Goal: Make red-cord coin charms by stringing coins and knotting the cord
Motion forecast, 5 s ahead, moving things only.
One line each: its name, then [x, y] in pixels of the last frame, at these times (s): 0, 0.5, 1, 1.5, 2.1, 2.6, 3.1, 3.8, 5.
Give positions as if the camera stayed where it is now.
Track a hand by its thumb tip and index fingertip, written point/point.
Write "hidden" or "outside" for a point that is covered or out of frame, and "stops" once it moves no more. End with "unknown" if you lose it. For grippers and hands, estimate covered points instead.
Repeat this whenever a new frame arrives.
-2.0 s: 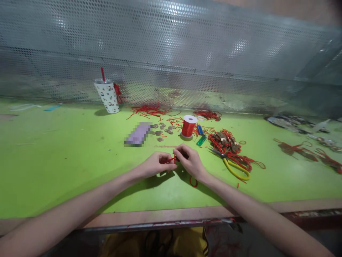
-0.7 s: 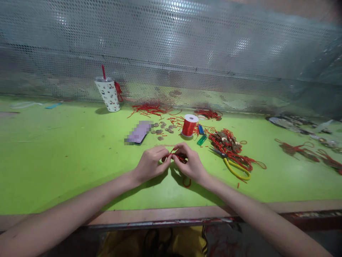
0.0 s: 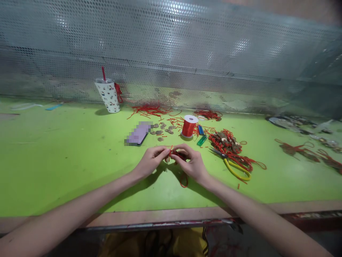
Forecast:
left hand: [171, 149]/[169, 160] [172, 149]/[167, 161] [175, 152]/[170, 164] [175, 153]/[170, 159] [169, 152]/[167, 155] [168, 146]/[167, 154] [169, 145]/[165, 151] [165, 141]/[163, 146] [169, 144]/[168, 148]
right hand: [171, 156]/[172, 152] [172, 154]/[170, 153] [174, 155]/[172, 156] [174, 154]/[172, 156] [173, 155]/[171, 152] [174, 152]/[174, 150] [173, 152]/[173, 148] [171, 155]/[167, 149] [176, 147]/[172, 153]

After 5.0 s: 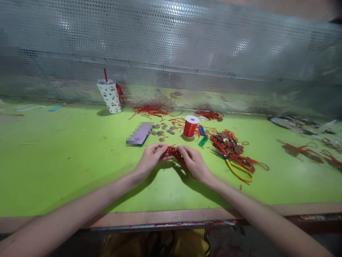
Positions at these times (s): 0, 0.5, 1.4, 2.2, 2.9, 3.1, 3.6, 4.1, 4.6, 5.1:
red-cord coin charm: [176, 153] [177, 155] [179, 157] [179, 157] [180, 156] [178, 156] [174, 156] [174, 154] [172, 146] [179, 152]
left hand: [171, 145]/[170, 149] [179, 151]/[176, 155] [174, 154]/[174, 156] [181, 160]/[175, 162] [180, 154]/[182, 159] [178, 150]/[176, 153] [167, 141]/[166, 143] [164, 137]/[163, 141] [161, 135]/[161, 137] [174, 158]/[177, 160]
right hand: [177, 148]/[173, 154] [177, 149]/[176, 155] [176, 149]/[175, 156] [177, 151]/[176, 154] [179, 148]/[179, 151] [178, 149]/[178, 150] [173, 153]/[170, 155] [175, 155]/[172, 154] [176, 150]/[175, 153] [184, 144]/[178, 147]

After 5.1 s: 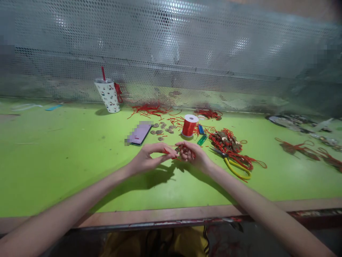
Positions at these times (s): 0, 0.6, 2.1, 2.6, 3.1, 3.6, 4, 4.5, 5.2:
red-cord coin charm: [178, 151] [176, 158] [173, 157] [173, 158] [176, 158] [178, 162] [179, 161] [173, 156] [174, 156]
left hand: [173, 157]/[176, 158] [174, 175]/[180, 174] [176, 173]/[176, 173] [174, 169]/[175, 170] [173, 158]/[173, 158] [171, 161]/[174, 161] [171, 171]/[177, 175] [172, 172]/[174, 172] [171, 163]/[171, 165]
right hand: [183, 143]/[177, 146] [176, 151]/[174, 149] [180, 159]/[176, 159] [177, 172]/[175, 168] [176, 162]/[175, 160] [179, 165]/[177, 165] [180, 156]/[180, 156] [171, 143]/[170, 138] [175, 167]/[174, 164]

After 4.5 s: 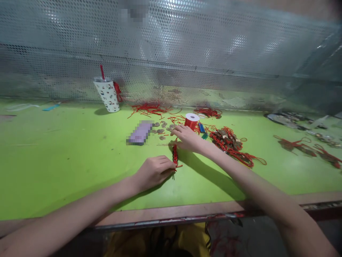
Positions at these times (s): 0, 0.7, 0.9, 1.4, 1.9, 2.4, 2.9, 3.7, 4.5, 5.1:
left hand: [175, 170]/[176, 171] [173, 161]/[173, 163] [174, 164]/[175, 165] [176, 169]/[176, 172] [175, 166]/[177, 167] [177, 165]/[175, 167] [175, 161]/[173, 163] [172, 161]/[173, 163] stops
right hand: [172, 142]/[171, 137] [178, 166]/[177, 163] [178, 166]/[176, 165] [183, 166]/[173, 159] [182, 164]/[176, 162] [175, 165]/[177, 165] [178, 161]/[177, 161] [179, 158]/[176, 158] [179, 155]/[176, 150] [178, 156]/[175, 155]

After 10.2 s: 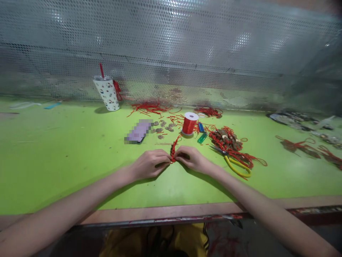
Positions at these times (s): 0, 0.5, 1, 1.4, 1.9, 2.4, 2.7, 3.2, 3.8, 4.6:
left hand: [169, 163]/[172, 166] [169, 164]/[171, 166] [169, 164]/[169, 166] [171, 158]/[169, 160] [167, 159]/[167, 162] [165, 166]/[165, 167] [170, 160]/[170, 163] [172, 159]/[173, 160] [169, 156]/[170, 158] [169, 159]/[171, 160]

